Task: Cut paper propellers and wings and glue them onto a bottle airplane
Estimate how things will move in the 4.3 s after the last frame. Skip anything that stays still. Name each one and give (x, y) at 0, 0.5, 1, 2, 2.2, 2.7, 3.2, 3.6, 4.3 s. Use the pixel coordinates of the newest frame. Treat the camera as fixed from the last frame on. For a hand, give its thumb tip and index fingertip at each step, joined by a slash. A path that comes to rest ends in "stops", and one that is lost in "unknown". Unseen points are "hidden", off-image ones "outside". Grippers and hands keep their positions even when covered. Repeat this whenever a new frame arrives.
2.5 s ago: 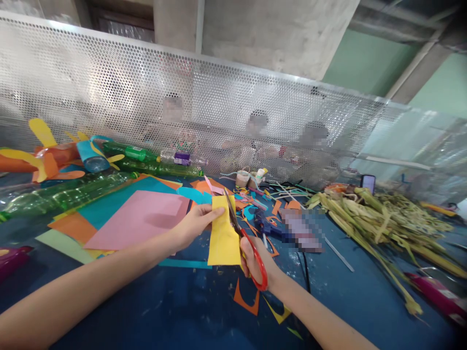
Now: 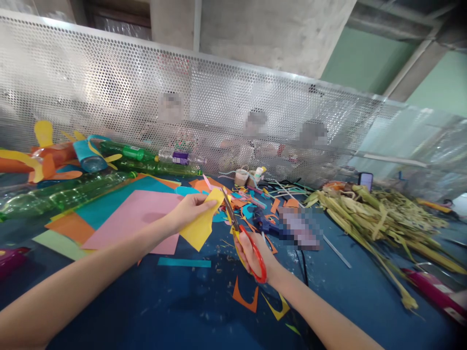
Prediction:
yellow paper piece: (201, 224) (205, 230) (203, 229) (200, 227) (213, 216) (210, 194) (192, 210) (192, 208) (197, 209)
left hand: (218, 202)/(217, 211) (224, 207)/(220, 218) (223, 208)/(218, 218) (211, 208)/(211, 199) (227, 225)/(215, 236) (229, 217)/(226, 209) (219, 207)/(220, 211) (219, 207)/(223, 211) (224, 210)/(227, 217)
right hand: (238, 232)/(238, 251) (240, 237)/(232, 252) (240, 234)/(234, 252) (236, 230)/(241, 250) (240, 228)/(241, 249) (252, 235)/(243, 250) (240, 243)/(232, 260) (238, 240)/(228, 257) (238, 236)/(229, 256)

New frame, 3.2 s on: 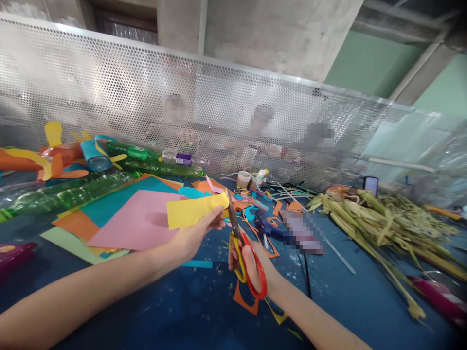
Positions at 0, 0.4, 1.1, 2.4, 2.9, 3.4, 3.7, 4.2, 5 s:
yellow paper piece: (195, 210) (196, 209) (200, 210) (199, 192) (199, 191) (199, 190) (198, 189) (205, 185) (208, 186)
left hand: (222, 208)/(223, 212) (222, 208)/(226, 212) (227, 211)/(230, 218) (222, 205)/(222, 214) (222, 204)/(221, 214) (222, 205)/(219, 214) (222, 204)/(219, 215) (219, 198)/(213, 209) (224, 203)/(219, 210)

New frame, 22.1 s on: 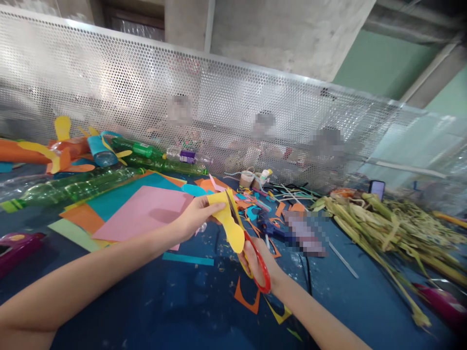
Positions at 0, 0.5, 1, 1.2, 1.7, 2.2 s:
yellow paper piece: (228, 219) (228, 219) (222, 221) (221, 220) (221, 219) (220, 226)

